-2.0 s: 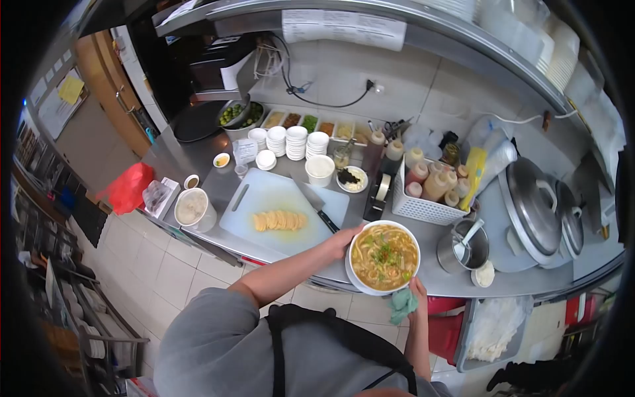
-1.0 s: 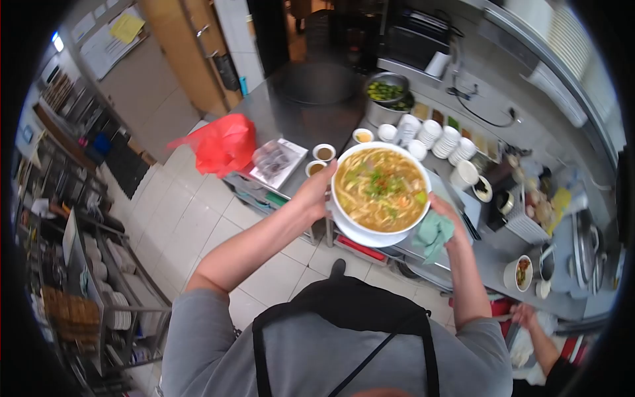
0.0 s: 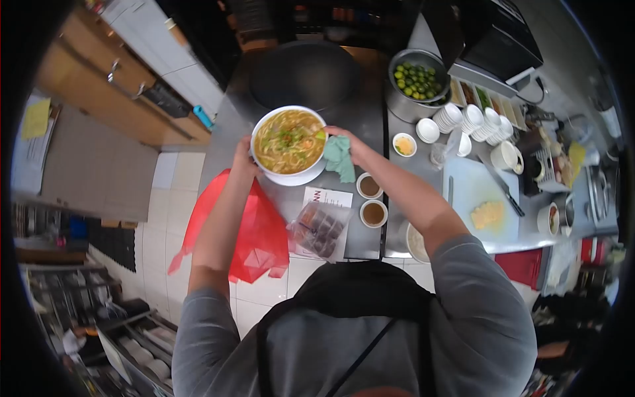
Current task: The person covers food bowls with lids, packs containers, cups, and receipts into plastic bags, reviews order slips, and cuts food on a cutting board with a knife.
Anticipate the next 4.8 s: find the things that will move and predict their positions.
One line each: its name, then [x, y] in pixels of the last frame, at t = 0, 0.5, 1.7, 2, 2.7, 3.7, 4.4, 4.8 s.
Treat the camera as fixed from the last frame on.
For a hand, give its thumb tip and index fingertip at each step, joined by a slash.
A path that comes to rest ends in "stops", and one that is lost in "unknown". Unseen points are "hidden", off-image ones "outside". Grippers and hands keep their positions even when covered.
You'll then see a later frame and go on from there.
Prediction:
green cleaning cloth: [339, 158] [380, 155] [428, 183] stops
small gold spoon: hidden hidden hidden hidden [556, 244] [325, 152] [325, 152] hidden
left hand: [252, 135]/[264, 135] [236, 128]/[239, 128] [396, 285]/[393, 285] [364, 305]/[358, 306] [358, 301]/[353, 299] [313, 319]/[312, 316] [437, 275]/[431, 274] [516, 275]/[513, 272]
right hand: [326, 129]/[318, 131] [354, 132]/[363, 138] [514, 265]/[513, 263] [518, 244]/[518, 241] [556, 252]/[554, 247] [338, 145]/[345, 146] [558, 230]/[557, 229] [552, 231]/[549, 229]

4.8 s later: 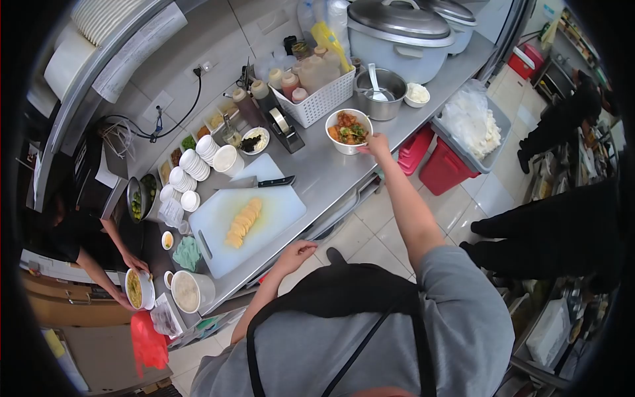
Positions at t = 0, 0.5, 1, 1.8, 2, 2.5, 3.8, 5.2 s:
green cleaning cloth: [187, 252] [187, 252] [187, 252] [362, 110] [381, 121] [352, 149] [336, 119] [349, 192]
paper bowl of stir-fried meat and vegetables: [349, 131] [335, 124] [325, 127] [325, 127] [325, 126] [310, 129] [298, 141] [305, 139]
left hand: [314, 250]/[316, 246] [308, 177]/[309, 175] [201, 227]/[201, 234] [310, 130]/[302, 129] [315, 135]/[315, 141] [292, 145]/[294, 142] [280, 163]/[279, 153] [292, 156]/[295, 155]
right hand: [365, 135]/[364, 137] [350, 125]/[352, 128] [357, 112]/[358, 113] [360, 94]/[357, 87] [369, 122]/[367, 107] [334, 174]/[325, 172] [328, 126]/[331, 112] [352, 180]/[339, 183]

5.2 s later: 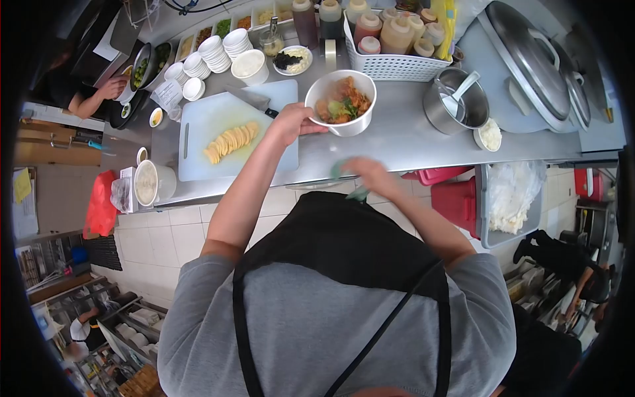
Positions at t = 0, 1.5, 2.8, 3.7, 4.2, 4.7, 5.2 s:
green cleaning cloth: [352, 179] [333, 177] hidden [404, 165] [399, 138] [374, 149] [406, 130]
paper bowl of stir-fried meat and vegetables: [341, 102] [340, 118] [342, 125] [342, 125] [338, 116] [344, 105] [352, 114]
left hand: [314, 112]/[319, 111] [312, 120]/[318, 117] [321, 111]/[318, 106] [400, 169]/[405, 158] [313, 116]/[315, 119] [314, 105]/[314, 106] [321, 108]/[319, 110]
right hand: [362, 173]/[347, 166] [348, 181]/[335, 176] unknown

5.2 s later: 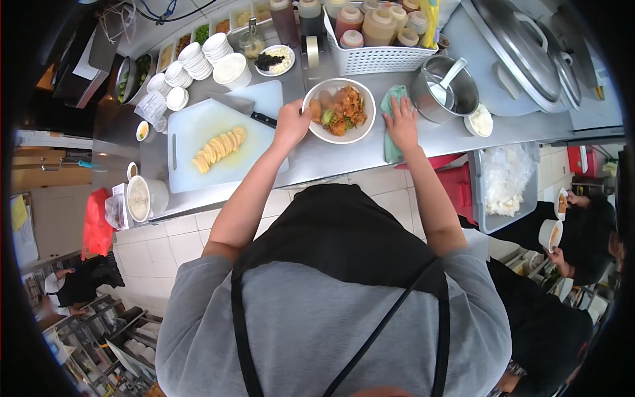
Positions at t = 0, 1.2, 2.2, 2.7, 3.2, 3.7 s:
green cleaning cloth: [395, 122] [347, 175] [336, 87] [290, 96] stops
paper bowl of stir-fried meat and vegetables: [338, 111] [315, 110] [312, 123] stops
left hand: [307, 107]/[305, 109] [319, 145]/[313, 106] [287, 125]/[290, 118] [250, 130]/[251, 129] [211, 143]/[216, 151] [194, 118]/[202, 113]
right hand: [385, 116]/[394, 97] [351, 170]/[343, 157] [346, 83]/[333, 84] [270, 70]/[264, 69] unknown

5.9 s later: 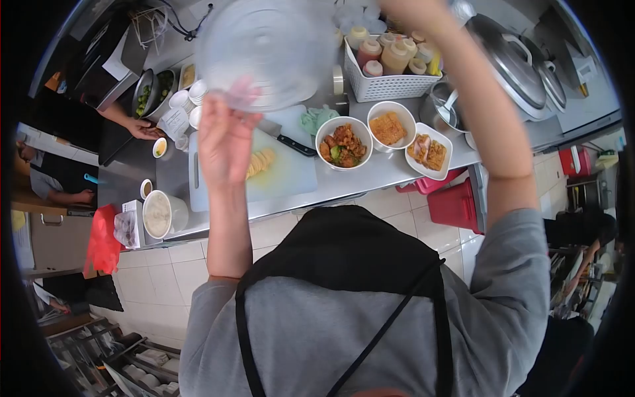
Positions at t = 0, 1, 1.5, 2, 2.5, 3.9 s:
paper bowl of stir-fried meat and vegetables: [343, 144] [349, 150] [353, 148] [351, 154] [348, 163] [345, 158]
clear round plastic lid: [264, 52] [348, 149] [353, 147] [350, 153] [347, 163] [345, 159]
left hand: [238, 104]/[241, 90] [328, 131]/[328, 130] [335, 127]/[334, 127] [335, 132]/[334, 130] [338, 136]/[334, 140] [339, 104]/[344, 107]
right hand: outside [370, 135]/[370, 131] [377, 143]/[376, 130] [373, 142]/[373, 134] [361, 139]/[361, 149] [360, 188]/[358, 186]

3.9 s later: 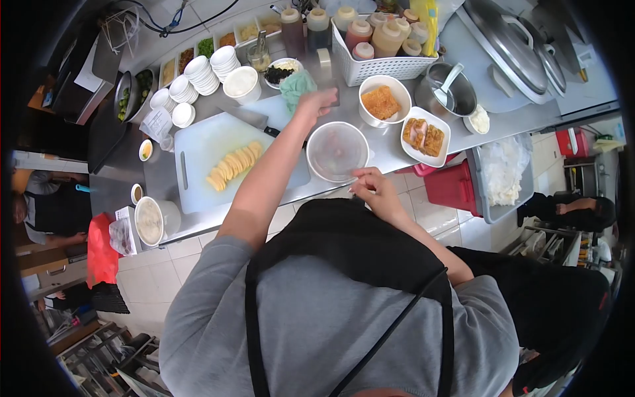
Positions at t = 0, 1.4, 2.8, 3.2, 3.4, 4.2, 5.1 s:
paper bowl of stir-fried meat and vegetables: [337, 153] [349, 144] [97, 276] [80, 239] [90, 230] [92, 236] [89, 232]
clear round plastic lid: [337, 152] [348, 144] [97, 275] [80, 238] [89, 230] [89, 234] [84, 228]
red plastic bag: [101, 248] [101, 248] [92, 251] [95, 249] [92, 248] [109, 230] [103, 231]
left hand: [328, 91]/[334, 94] [295, 127]/[289, 126] [84, 264]/[81, 261] [62, 229]/[62, 226] [59, 228]/[59, 226] [103, 261]/[103, 259] [79, 247]/[77, 246]
right hand: [354, 183]/[352, 180] [376, 143]/[375, 129] [89, 268]/[86, 263] [77, 237]/[74, 227] [86, 230]/[86, 223] [98, 236]/[97, 230] [98, 236]/[99, 235]

